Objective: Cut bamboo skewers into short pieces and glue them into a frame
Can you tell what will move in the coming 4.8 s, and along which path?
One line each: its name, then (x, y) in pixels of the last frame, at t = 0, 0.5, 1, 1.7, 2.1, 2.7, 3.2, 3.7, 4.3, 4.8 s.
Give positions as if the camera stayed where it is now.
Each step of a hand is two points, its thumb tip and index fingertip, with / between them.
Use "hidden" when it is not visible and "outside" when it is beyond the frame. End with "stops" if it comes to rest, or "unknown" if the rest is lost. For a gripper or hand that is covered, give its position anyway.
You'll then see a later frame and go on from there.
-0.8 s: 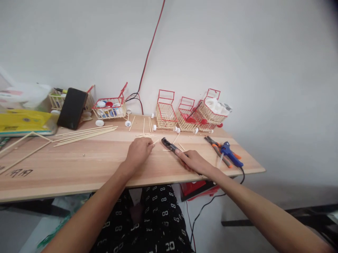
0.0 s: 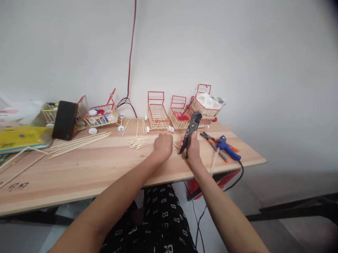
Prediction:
black cutting pliers: (191, 131) (189, 131) (183, 130) (178, 133) (178, 134) (181, 133) (186, 132) (183, 133) stops
left hand: (170, 140)/(170, 142) (166, 140)/(167, 140) (169, 144)/(166, 149) (165, 140)/(166, 145) (166, 139)/(166, 142) (173, 143)/(167, 145) (173, 147)/(170, 152) (172, 148)/(169, 153) (171, 152)/(171, 155) (174, 148)/(172, 149)
right hand: (196, 132)/(182, 139) (193, 131)/(181, 141) (174, 135)/(171, 135) (171, 139)/(169, 139) (170, 140)/(169, 139) (172, 138)/(173, 142) (176, 136)/(175, 140) (173, 138)/(172, 141) stops

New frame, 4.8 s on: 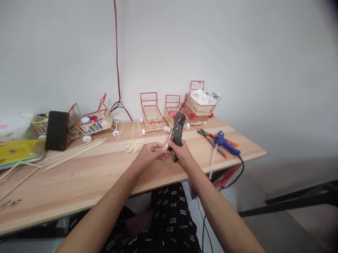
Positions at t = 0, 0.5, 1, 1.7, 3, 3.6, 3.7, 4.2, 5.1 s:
black cutting pliers: (177, 133) (169, 137) (166, 157) (162, 159) (161, 162) (159, 137) (159, 137) (168, 140) (152, 130)
partly cut bamboo skewer: (168, 141) (152, 140) (151, 147) (150, 152) (145, 159) hidden hidden hidden hidden
left hand: (169, 150)/(168, 151) (155, 151)/(153, 157) (149, 158)/(148, 167) (149, 161)/(149, 169) (144, 164)/(143, 171) (128, 148)/(129, 153) (126, 147)/(128, 152) (135, 131)/(136, 133) (135, 147)/(135, 150)
right hand: (168, 140)/(168, 144) (165, 145)/(167, 154) (166, 164)/(171, 173) (158, 161)/(172, 174) (157, 163)/(170, 172) (163, 137)/(156, 144) (162, 138)/(156, 143) (162, 145)/(159, 153) (147, 144)/(149, 145)

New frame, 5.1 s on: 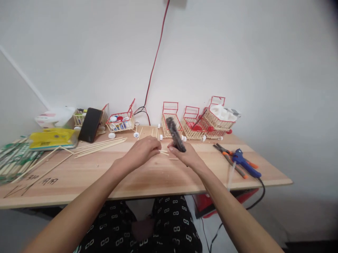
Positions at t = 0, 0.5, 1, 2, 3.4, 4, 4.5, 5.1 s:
black cutting pliers: (176, 136) (173, 144) (176, 143) (172, 141) (179, 134) (213, 133) (213, 132) (219, 136)
short bamboo piece: hidden (164, 156) (166, 150) (163, 152) hidden hidden hidden hidden
left hand: (158, 149)/(158, 152) (162, 151)/(160, 155) (161, 147)/(160, 149) (164, 153)/(168, 154) (156, 152)/(156, 155) (167, 152)/(167, 153) (186, 157)/(187, 159) (190, 151)/(190, 154)
right hand: (171, 148)/(170, 150) (166, 157)/(168, 159) (167, 154)/(167, 156) (165, 151)/(167, 156) (173, 142)/(174, 144) (208, 131)/(203, 135) (207, 131)/(202, 136) (214, 132)/(209, 134)

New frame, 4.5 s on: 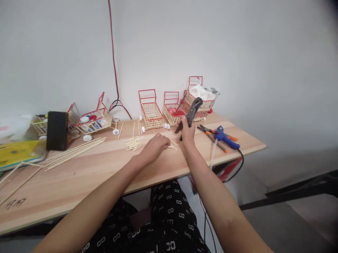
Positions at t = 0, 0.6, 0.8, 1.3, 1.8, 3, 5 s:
black cutting pliers: (191, 115) (197, 118) (195, 118) (181, 117) (164, 124) (157, 132) (174, 120)
small bunch of bamboo offcuts: (173, 144) (176, 142) (175, 142) (160, 134) (155, 135) hidden hidden
left hand: (167, 145)/(170, 148) (173, 139)/(173, 141) (173, 139)/(173, 143) (163, 137)/(163, 137) (158, 136)/(157, 135) (154, 134)/(155, 134) (78, 121)/(80, 126)
right hand: (184, 116)/(181, 121) (192, 115)/(188, 118) (189, 115)/(186, 119) (174, 120)/(173, 121) (156, 136)/(156, 129) (154, 141)/(154, 134) (168, 124)/(168, 124)

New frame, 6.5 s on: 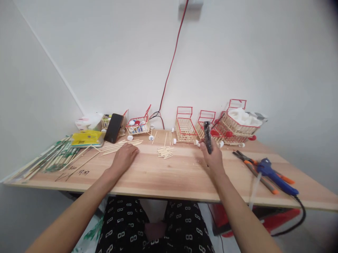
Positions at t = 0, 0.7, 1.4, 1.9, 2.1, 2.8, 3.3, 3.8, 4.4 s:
black cutting pliers: (208, 138) (214, 157) (206, 142) (201, 147) (202, 144) (204, 118) (208, 127) (202, 130) (200, 131)
long bamboo skewer: hidden hidden hidden (133, 138) (149, 137) (185, 129) (172, 108) (174, 110) (177, 112)
left hand: (139, 151)/(138, 154) (137, 150)/(137, 152) (118, 149)/(118, 150) (121, 144)/(123, 143) (139, 143)/(141, 143) (174, 137)/(175, 139) (171, 117)/(171, 118) (173, 117)/(175, 118) (175, 118)/(176, 119)
right hand: (201, 143)/(201, 142) (213, 162)/(219, 156) (201, 147)/(202, 146) (192, 149)/(190, 151) (191, 148)/(189, 150) (190, 123)/(191, 127) (196, 131)/(197, 131) (192, 134)/(192, 134) (191, 135)/(191, 134)

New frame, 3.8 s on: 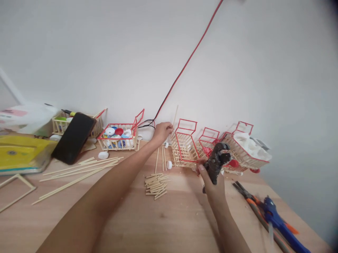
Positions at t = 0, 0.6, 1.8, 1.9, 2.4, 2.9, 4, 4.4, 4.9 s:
black cutting pliers: (215, 163) (211, 163) (211, 123) (214, 119) (225, 124) (220, 182) (191, 219) (193, 215) (202, 213)
long bamboo skewer: (174, 122) (178, 124) (185, 114) (189, 124) (194, 151) (178, 169) (180, 199) (178, 201) (188, 198)
left hand: (172, 131)/(173, 132) (173, 132)/(175, 134) (176, 127)/(179, 129) (182, 129)/(182, 131) (206, 138)/(203, 144) (184, 171)/(178, 175) (178, 205)/(171, 206) (165, 188)/(172, 200) (166, 190)/(171, 201)
right hand: (200, 166)/(198, 163) (198, 167)/(196, 162) (201, 131)/(199, 130) (201, 126)/(199, 125) (206, 132)/(208, 142) (216, 186)/(200, 180) (187, 234)/(196, 247) (191, 230)/(202, 246) (200, 229)/(206, 241)

